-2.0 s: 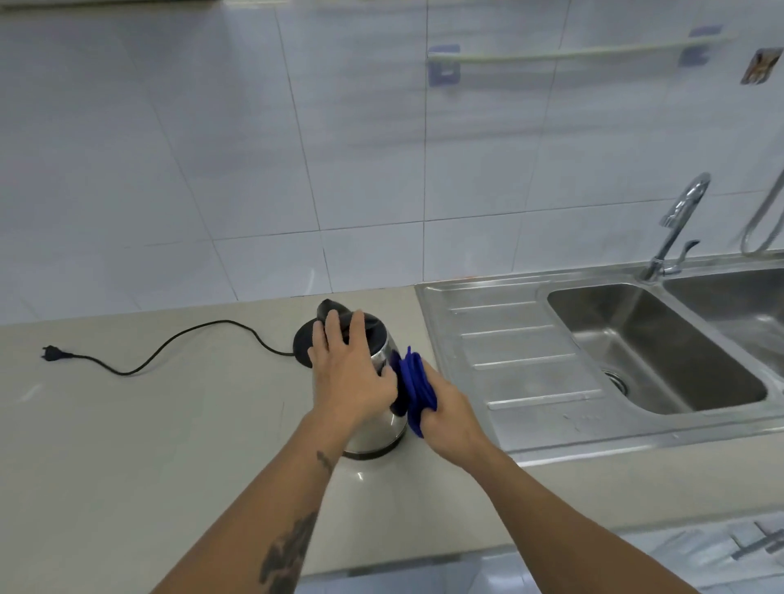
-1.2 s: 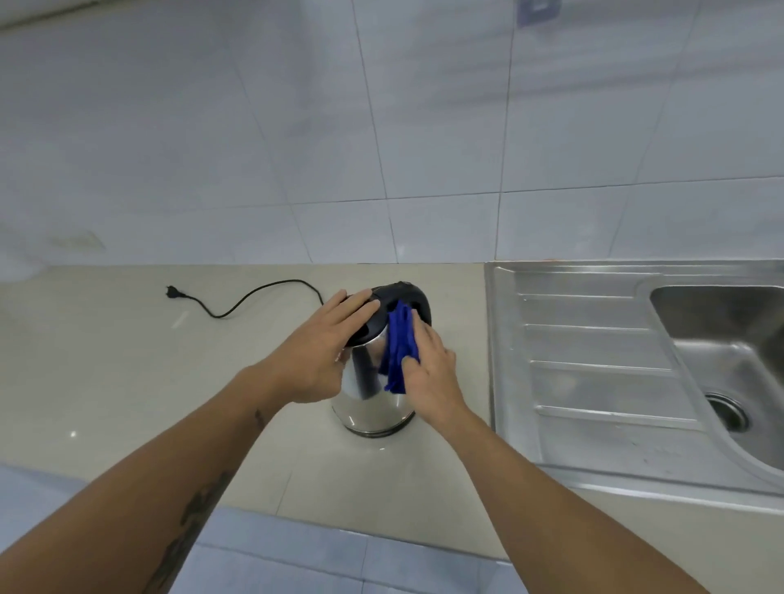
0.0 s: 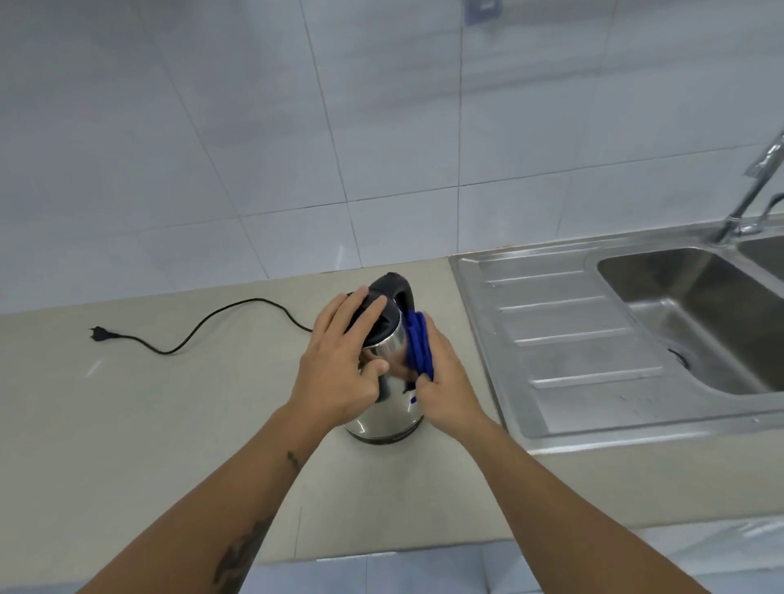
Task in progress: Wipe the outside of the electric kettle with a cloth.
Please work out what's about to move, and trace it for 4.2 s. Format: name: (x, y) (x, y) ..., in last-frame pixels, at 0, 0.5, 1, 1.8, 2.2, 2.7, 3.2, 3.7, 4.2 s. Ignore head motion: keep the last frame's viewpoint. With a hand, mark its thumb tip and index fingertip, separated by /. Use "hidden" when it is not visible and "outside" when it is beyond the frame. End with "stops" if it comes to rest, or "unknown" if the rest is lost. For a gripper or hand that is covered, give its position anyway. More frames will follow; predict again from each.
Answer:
stainless steel electric kettle: (382, 364) (382, 362) (371, 363) (380, 354) (386, 353) (378, 356) (378, 353) (386, 344) (393, 342)
blue cloth: (419, 345) (416, 406) (407, 364) (420, 368) (421, 387) (419, 354) (424, 365) (415, 330) (417, 325)
left hand: (376, 360)/(378, 296) (379, 357)/(380, 296) (368, 352)/(377, 294) (389, 329)/(384, 280) (395, 323)/(388, 279) (384, 328)/(386, 280) (387, 321)/(387, 282) (393, 316)/(370, 276) (389, 329)/(381, 278)
right hand: (425, 384)/(416, 317) (402, 454)/(428, 382) (396, 413)/(423, 341) (392, 413)/(446, 351) (394, 424)/(449, 376) (397, 398)/(435, 329) (417, 418)/(418, 354) (424, 371)/(407, 308) (432, 362)/(404, 324)

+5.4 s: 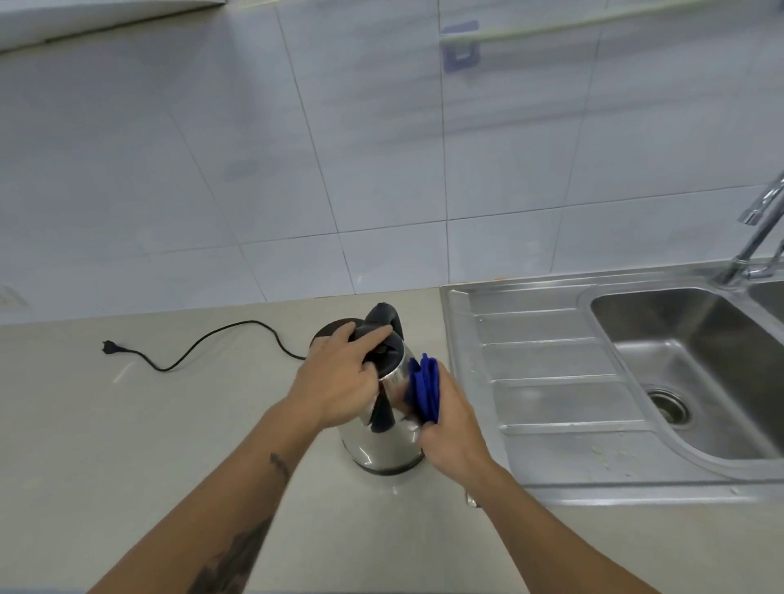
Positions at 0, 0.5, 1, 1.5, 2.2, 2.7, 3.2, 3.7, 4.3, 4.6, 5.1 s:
stainless steel electric kettle: (382, 394) (356, 415) (334, 409) (336, 386) (334, 374) (337, 369) (344, 366) (344, 366) (327, 366) (324, 362) (310, 295)
blue cloth: (428, 387) (413, 398) (401, 396) (401, 377) (393, 390) (415, 407) (509, 419) (497, 422) stops
left hand: (368, 356)/(387, 320) (372, 343)/(343, 338) (345, 385)/(342, 327) (358, 362)/(331, 320) (350, 349)/(339, 307) (338, 343)/(334, 303) (422, 381)/(438, 361) (333, 400)/(352, 379) (278, 375)/(273, 359) (276, 364)/(276, 350) (261, 298)/(263, 290)
right hand: (421, 431)/(416, 374) (404, 445)/(398, 404) (394, 432)/(379, 389) (399, 417)/(382, 369) (368, 439)/(398, 377) (418, 431)/(422, 372) (489, 473)/(507, 418) (406, 385)/(414, 346) (356, 379)/(365, 339) (360, 375)/(365, 346) (344, 305)/(350, 293)

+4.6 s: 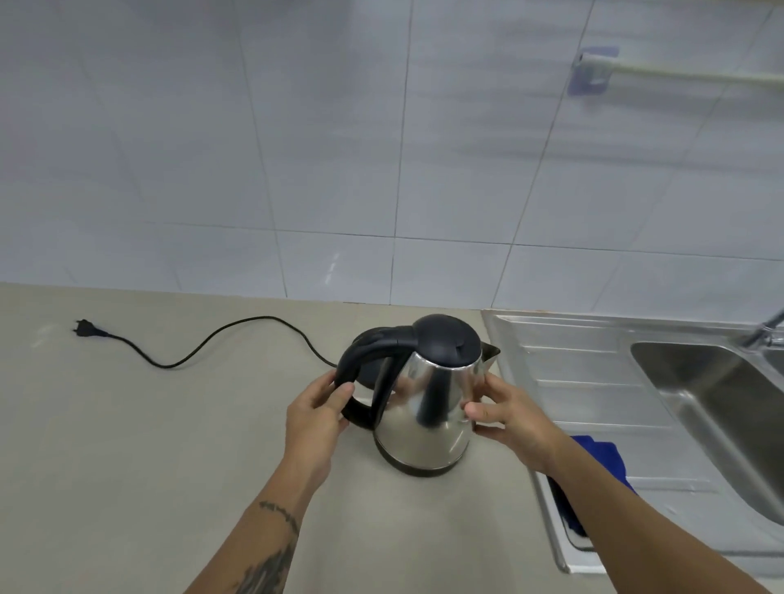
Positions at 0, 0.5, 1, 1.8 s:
stainless steel electric kettle: (429, 396) (401, 311) (390, 307) (386, 325)
left hand: (349, 387)/(349, 369) (329, 303)/(325, 293) (327, 301)/(323, 289) (319, 329)/(317, 311)
right hand: (461, 414)/(454, 377) (430, 326)/(431, 312) (413, 323)/(418, 310) (410, 343)/(414, 320)

